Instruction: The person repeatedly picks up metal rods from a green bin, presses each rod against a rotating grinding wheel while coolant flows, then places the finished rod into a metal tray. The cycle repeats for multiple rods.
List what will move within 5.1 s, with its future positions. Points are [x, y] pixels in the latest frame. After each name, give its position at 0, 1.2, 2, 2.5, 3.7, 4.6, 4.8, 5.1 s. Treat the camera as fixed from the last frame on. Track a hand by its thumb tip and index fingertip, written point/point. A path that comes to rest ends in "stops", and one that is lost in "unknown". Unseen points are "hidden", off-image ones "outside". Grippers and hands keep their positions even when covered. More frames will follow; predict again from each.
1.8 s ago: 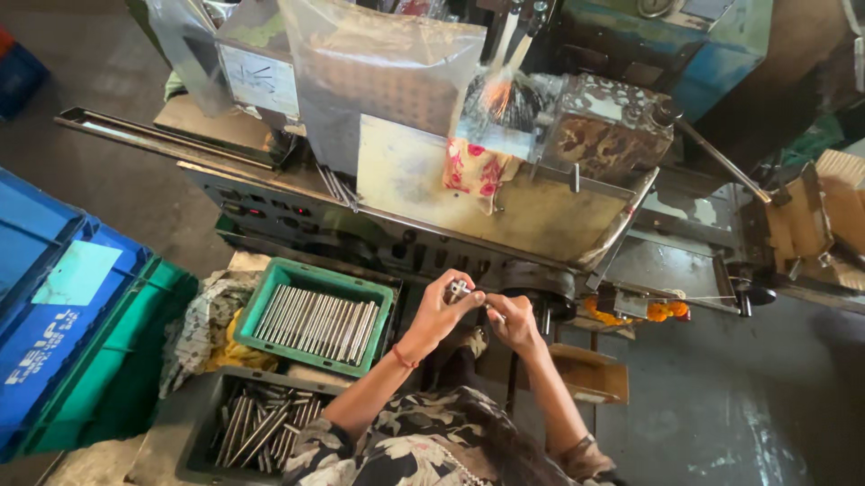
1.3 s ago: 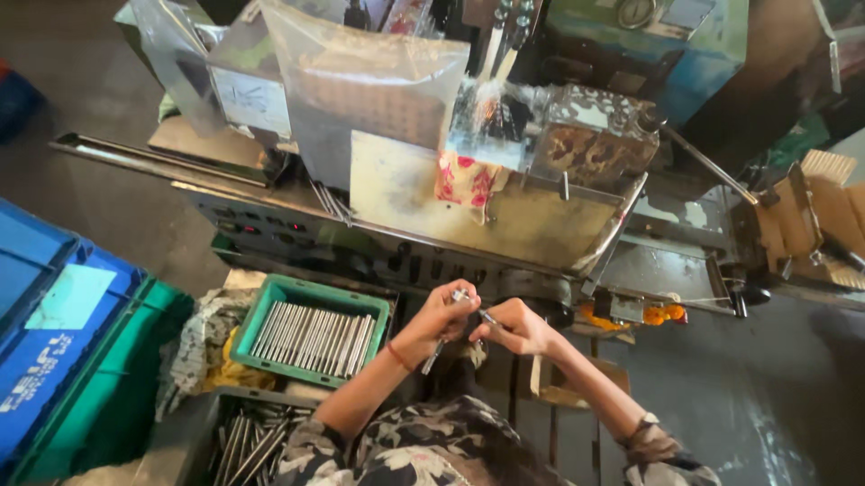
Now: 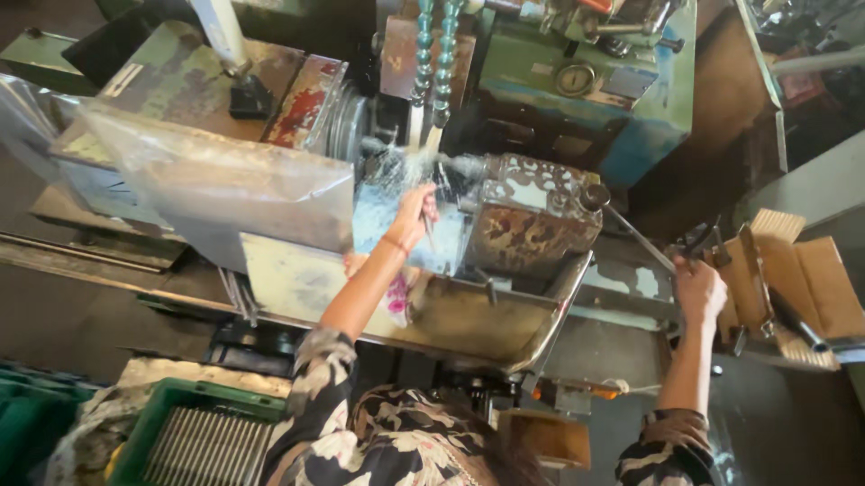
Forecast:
steel rod: [428, 229] [429, 186] [433, 148] [417, 152] [415, 148] hidden hidden hidden
steel rod: hidden [420, 150] [444, 150] [411, 158] [372, 229] [218, 438] [208, 458] [207, 475]
ring-shaped drive dog clamp: [424, 193] [412, 157] [414, 134] [395, 145] [390, 145] hidden hidden hidden
ring-shaped drive dog clamp: hidden [396, 142] [424, 133] [388, 150] [373, 218] [219, 432] [212, 451] [210, 467]
small metal tightening key: hidden hidden hidden hidden hidden [257, 420] [251, 434] [259, 441]
left hand: [437, 177]/[428, 184] [424, 141]/[418, 137] [443, 140]/[423, 124] [423, 143]/[398, 132] [394, 225]/[388, 234] [240, 406]/[235, 436] [229, 426]/[224, 459] [232, 444]/[220, 474]
right hand: [674, 249]/[683, 258] [691, 258]/[687, 279] [704, 248]/[699, 262] [705, 249]/[696, 262] [585, 392]/[574, 397] [265, 412]/[264, 422] [258, 426]/[257, 441] [265, 430]/[264, 447]

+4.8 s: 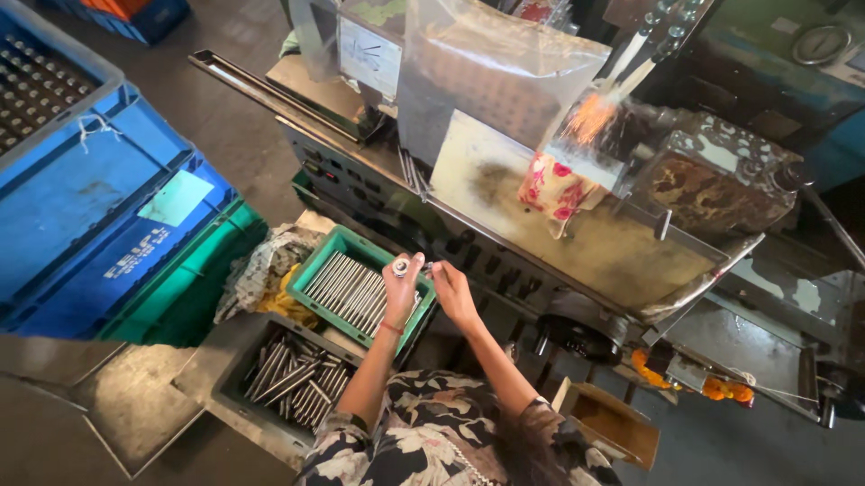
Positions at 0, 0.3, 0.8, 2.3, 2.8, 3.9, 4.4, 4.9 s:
steel rod: [400, 269] [394, 282] [382, 282] hidden hidden hidden hidden hidden
steel rod: hidden hidden hidden [308, 385] [346, 297] [485, 312] [495, 326] [467, 346]
ring-shaped drive dog clamp: [401, 266] [395, 279] [381, 280] [505, 323] [490, 315] [491, 309] [501, 323] [499, 317]
small metal tightening key: [428, 267] [430, 276] [415, 281] [530, 344] [519, 333] [516, 322] [524, 345] [518, 342]
left hand: [420, 251]/[410, 274] [417, 266]/[403, 285] [399, 259]/[391, 284] [306, 364]/[303, 355] [312, 300]/[316, 294] [506, 322]/[499, 309] [523, 334]/[513, 331] [513, 330]/[507, 327]
right hand: [437, 262]/[430, 275] [438, 269]/[431, 284] [409, 277]/[410, 271] [527, 342]/[527, 335] [513, 333]/[514, 326] [527, 323]/[513, 338] [521, 347]/[530, 344] [525, 327]/[508, 350]

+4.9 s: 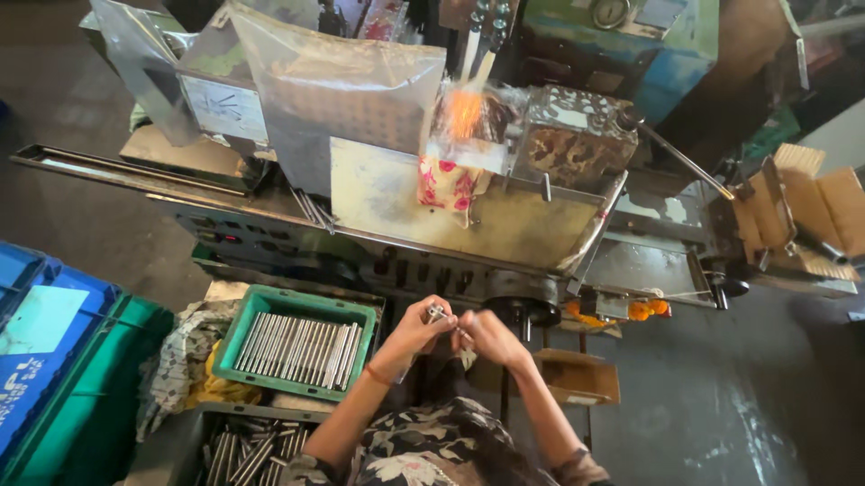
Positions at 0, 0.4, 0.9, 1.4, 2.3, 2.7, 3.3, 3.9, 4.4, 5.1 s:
steel rod: [416, 351] [430, 347] [433, 314] [469, 203] [474, 163] [479, 160] [485, 120] [480, 116] [485, 114] [479, 94]
ring-shaped drive dog clamp: [437, 313] [444, 297] [454, 265] [487, 156] [469, 131] [475, 128] [470, 89] [468, 84] [477, 83] [461, 75]
small metal tightening key: [462, 329] [474, 315] [486, 290] [572, 179] hidden hidden hidden hidden hidden hidden
left hand: [453, 320]/[447, 319] [460, 300]/[454, 300] [475, 270]/[464, 274] [495, 152]/[491, 156] [466, 117]/[464, 130] [478, 114]/[472, 128] [475, 64]/[471, 78] [480, 67]/[473, 70] [483, 69]/[480, 72] [488, 68]/[471, 68]
right hand: [464, 313]/[457, 340] [467, 324]/[462, 333] [478, 294]/[480, 317] [579, 186]/[576, 184] [731, 159]/[722, 178] [734, 157]/[725, 178] stops

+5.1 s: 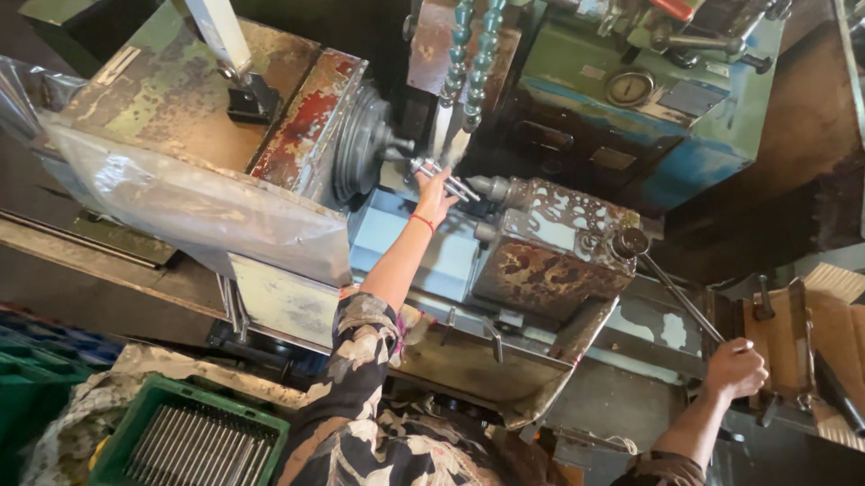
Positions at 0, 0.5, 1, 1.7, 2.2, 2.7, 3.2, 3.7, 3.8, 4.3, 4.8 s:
steel rod: [451, 181] [423, 180] [423, 176] [420, 174] [355, 286] [216, 442] outside outside outside outside outside
ring-shaped drive dog clamp: [428, 165] [394, 171] [397, 167] [394, 154] [358, 275] [221, 433] outside outside outside [232, 461] [284, 478]
ring-shaped drive dog clamp: [418, 166] [405, 166] [407, 162] [398, 171] [390, 180] hidden hidden hidden hidden hidden hidden
small metal tightening key: hidden hidden hidden hidden hidden hidden [205, 471] outside outside [263, 466] [312, 480]
long metal tailstock lever: [683, 298] [681, 300] [682, 301] [688, 317] stops
left hand: [453, 161]/[435, 154] [432, 158]/[408, 151] [435, 157]/[406, 148] [427, 132]/[412, 130] [379, 286]/[380, 293] [239, 432]/[226, 434] [171, 484]/outside outside outside outside outside
right hand: [754, 333]/[740, 349] [756, 333]/[740, 348] [752, 332]/[737, 346] [714, 406]/[695, 420] [580, 448]/[564, 438] [346, 427]/[342, 429] [210, 459]/[215, 474] outside outside/[173, 479] [267, 471]/[270, 460] [309, 485]/[313, 474]

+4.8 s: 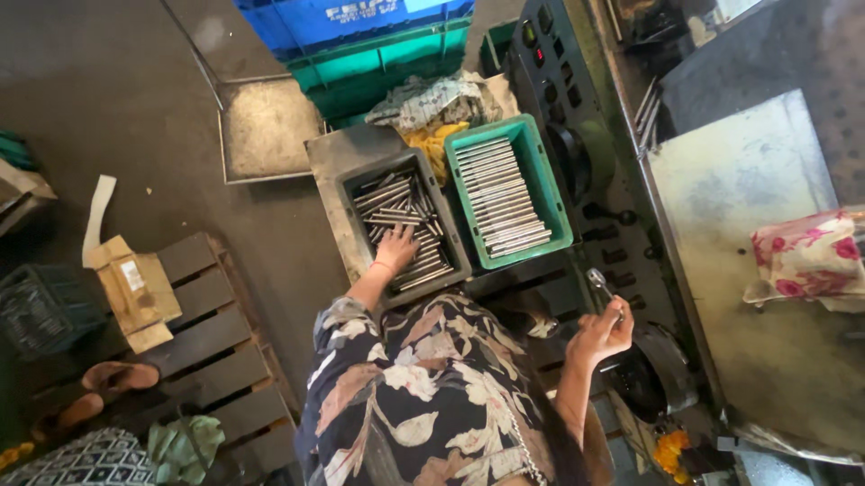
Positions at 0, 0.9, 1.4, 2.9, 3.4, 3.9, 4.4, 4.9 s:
steel rod: [397, 231] [547, 239] [579, 273] [562, 321] [559, 316] [475, 268] [507, 268] [581, 265]
ring-shaped drive dog clamp: [596, 278] [582, 251] [585, 272] [624, 298] [608, 305] [476, 237] [516, 234] [615, 225]
small metal tightening key: [615, 301] [602, 275] [602, 286] [627, 340] [594, 345] [585, 372] [634, 352] [749, 310]
left hand: [418, 241]/[423, 233] [554, 243]/[550, 242] [591, 289]/[597, 267] [633, 317]/[628, 309] [625, 324]/[614, 318] [487, 212]/[474, 234] [526, 217]/[513, 233] [623, 213]/[599, 225]
right hand: [616, 301]/[613, 298] [602, 279]/[602, 269] [610, 294]/[594, 285] [616, 348]/[601, 342] [583, 350]/[571, 361] [586, 361]/[564, 371] [637, 338]/[610, 339] [758, 289]/[748, 296]

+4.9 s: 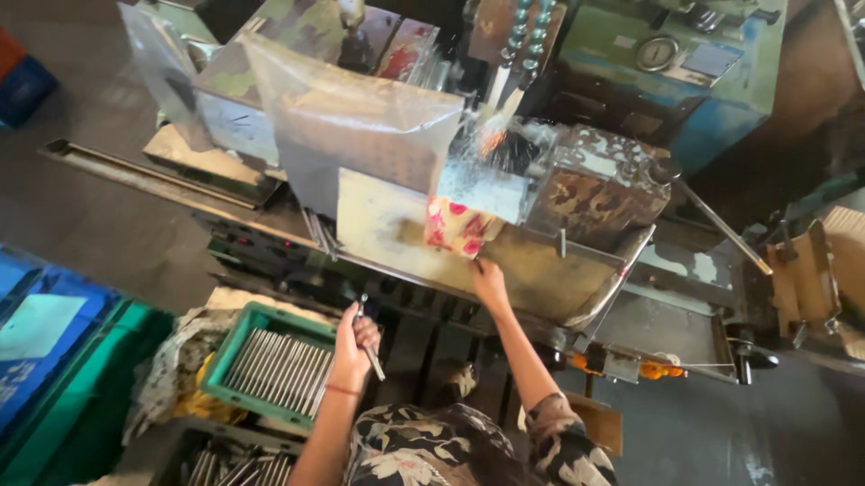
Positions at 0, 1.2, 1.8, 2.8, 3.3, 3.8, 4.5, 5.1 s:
steel rod: hidden hidden hidden [500, 123] [521, 114] [514, 129] [489, 122] [487, 124]
steel rod: [372, 356] [508, 149] [507, 152] [510, 143] [511, 114] [506, 131] [496, 118] [495, 121]
ring-shaped drive dog clamp: [359, 311] [490, 120] [489, 121] [492, 122] [489, 96] [485, 108] [474, 108] [474, 111]
ring-shaped drive dog clamp: hidden hidden hidden [476, 112] [505, 97] [498, 109] [466, 113] [465, 117]
long metal tailstock lever: [724, 227] [713, 194] stops
left hand: [354, 299]/[351, 321] [506, 101]/[498, 105] [504, 106]/[495, 107] [505, 105]/[495, 104] [523, 95]/[506, 89] [517, 105]/[498, 103] [502, 100]/[475, 100] [503, 102]/[475, 105]
right hand: [466, 253]/[471, 259] [753, 215]/[750, 243] [760, 222]/[754, 246] [757, 227]/[750, 252] [766, 218]/[758, 240] stops

